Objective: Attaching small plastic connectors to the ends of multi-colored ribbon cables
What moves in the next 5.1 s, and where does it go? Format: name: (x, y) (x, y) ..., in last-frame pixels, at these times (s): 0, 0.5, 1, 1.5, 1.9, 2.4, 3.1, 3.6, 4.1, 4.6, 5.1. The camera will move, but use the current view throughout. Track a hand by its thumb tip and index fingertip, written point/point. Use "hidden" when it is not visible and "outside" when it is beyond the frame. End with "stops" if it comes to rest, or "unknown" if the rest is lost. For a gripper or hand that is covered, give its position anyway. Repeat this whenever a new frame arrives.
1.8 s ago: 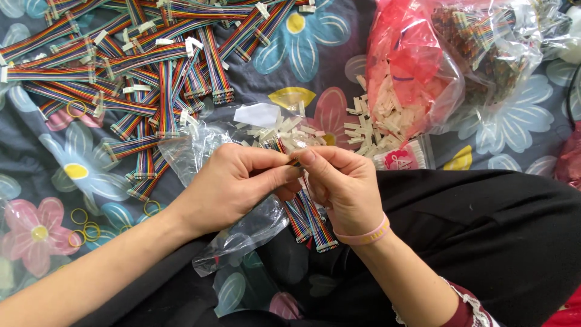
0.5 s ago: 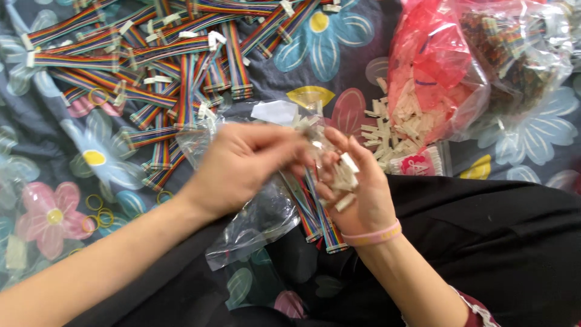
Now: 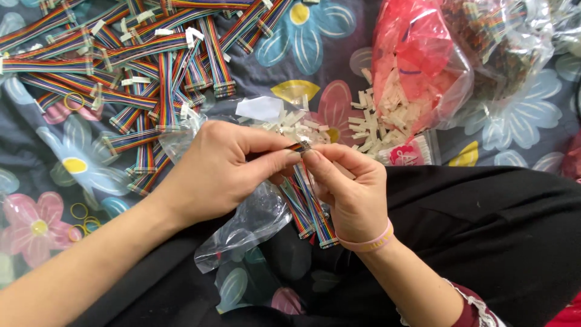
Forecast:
rainbow ribbon cable: (292, 148) (286, 151) (285, 155) (283, 152) (281, 152) (281, 156) (279, 180) (285, 180) (283, 183) (287, 186) (293, 181)
handful of white plastic connectors: (328, 181) (327, 186) (326, 192) (323, 197) (322, 200) (320, 198) (316, 186) (316, 197) (336, 180) (336, 176) (337, 173)
left hand: (298, 157)/(302, 166) (290, 162)/(290, 180) (289, 165)/(281, 186) (285, 162)/(271, 187) (284, 163)/(275, 187) (285, 166)/(275, 191) (275, 185)/(282, 192) (280, 189)/(291, 196) (283, 195)/(294, 201) (288, 197)/(299, 204) (296, 191)/(291, 209)
right hand: (311, 155)/(306, 155) (309, 159)/(301, 158) (309, 158)/(304, 161) (308, 159)/(299, 156) (304, 161)/(296, 155) (306, 159)/(301, 161) (307, 150)/(297, 147) (298, 168)/(286, 161) (290, 174)/(286, 168) (297, 181)/(291, 170) (305, 177)/(298, 173)

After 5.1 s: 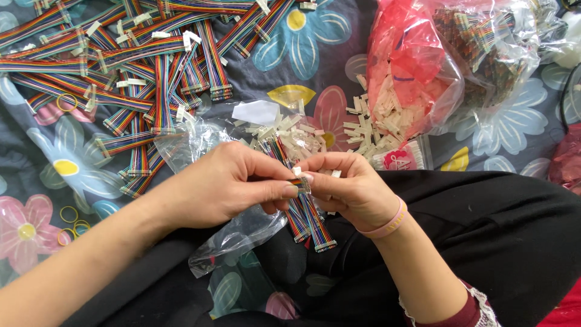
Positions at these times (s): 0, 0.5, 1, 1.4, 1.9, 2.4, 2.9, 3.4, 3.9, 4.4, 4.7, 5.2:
rainbow ribbon cable: (292, 183) (230, 202) (229, 203) (232, 204) (230, 203) (230, 205) (264, 191) (274, 186) (275, 191) (263, 188) (264, 190) (252, 191)
small white plastic connector: (298, 172) (299, 182) (294, 182) (288, 183) (287, 185) (287, 191) (280, 189) (288, 183) (289, 188) (298, 174) (291, 177) (282, 189)
handful of white plastic connectors: (335, 175) (341, 188) (338, 189) (336, 181) (334, 182) (333, 184) (321, 182) (324, 184) (319, 190) (330, 178) (328, 179) (317, 189)
left hand: (296, 193)/(290, 211) (284, 198)/(275, 214) (284, 197)/(279, 211) (284, 196)/(274, 211) (279, 198)/(274, 209) (279, 199)/(278, 211) (276, 199)/(268, 213) (280, 197)/(277, 216) (277, 199)/(270, 219) (278, 169)/(266, 199) (278, 177)/(270, 202) (273, 193)/(260, 213)
right hand: (304, 179)/(297, 176) (311, 184)/(298, 177) (307, 185)/(294, 179) (302, 184)/(289, 175) (297, 189)/(288, 180) (296, 194)/(290, 189) (288, 191)/(285, 186) (284, 190)/(285, 185) (282, 196)/(284, 192) (298, 181)/(295, 176) (297, 184)/(294, 179) (283, 194)/(285, 189)

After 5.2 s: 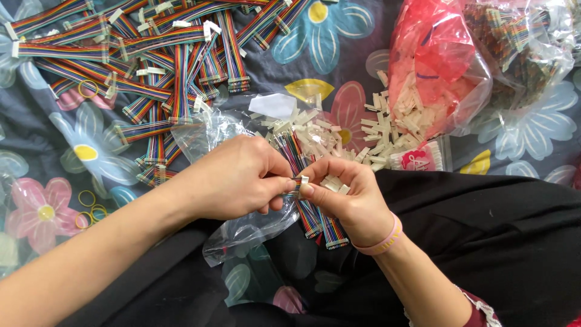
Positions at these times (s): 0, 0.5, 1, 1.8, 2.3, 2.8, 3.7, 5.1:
rainbow ribbon cable: (272, 184) (242, 174) (239, 175) (231, 178) (160, 80) (141, 62) stops
rainbow ribbon cable: (326, 218) (326, 218) (326, 218) (326, 218) (326, 218) (322, 209) (329, 177) (302, 119)
small white plastic connector: (304, 183) (305, 172) (306, 172) (301, 175) (181, 33) (102, 60) stops
left hand: (291, 187)/(278, 207) (296, 176)/(271, 186) (296, 181)/(275, 187) (292, 172)/(277, 180) (174, 53)/(184, 48) (280, 182)/(284, 196) (287, 128)/(290, 98) (302, 172)/(303, 180)
right hand: (300, 189)/(302, 184) (305, 177)/(306, 171) (309, 176)/(307, 170) (303, 178)/(304, 175) (320, 186)/(356, 200) (316, 211)/(324, 221) (321, 186)/(325, 196) (302, 185)/(298, 186)

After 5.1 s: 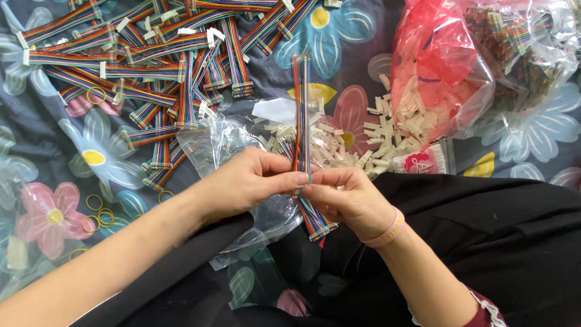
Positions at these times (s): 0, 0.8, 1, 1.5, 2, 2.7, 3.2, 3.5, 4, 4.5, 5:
rainbow ribbon cable: (302, 127) (290, 136) (288, 140) (286, 143) (292, 133) (291, 132) (283, 167) (289, 215) (286, 222) (286, 226) (285, 231)
left hand: (304, 177)/(305, 185) (302, 155)/(303, 164) (295, 154)/(289, 168) (275, 113)/(271, 122) (308, 171)/(317, 169) (307, 146)/(317, 148) (296, 130)/(303, 132) (321, 186)/(309, 205) (318, 195)/(319, 196) (319, 201)/(318, 206) (322, 202)/(327, 202)
right hand: (304, 190)/(300, 191) (295, 195)/(305, 203) (296, 195)/(308, 202) (294, 202)/(331, 211) (292, 197)/(329, 207) (296, 197)/(322, 208) (296, 222)/(282, 222) (324, 162)/(340, 192) (321, 158)/(312, 166) (321, 164)/(317, 173) (318, 165)/(313, 175)

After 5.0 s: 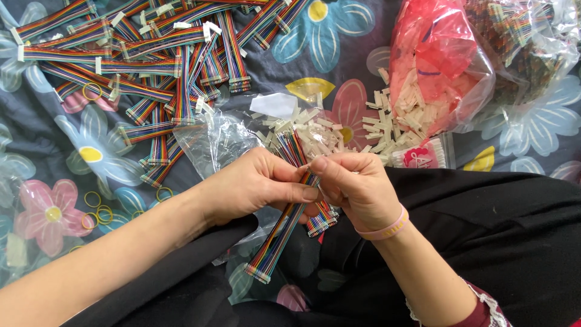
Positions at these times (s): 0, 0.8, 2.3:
rainbow ribbon cable: (283, 227) (284, 226) (284, 191)
left hand: (320, 198)/(325, 198) (319, 198)/(322, 201) (322, 160)/(328, 167)
right hand: (316, 160)/(311, 171) (316, 156)/(313, 163) (337, 142)/(325, 149)

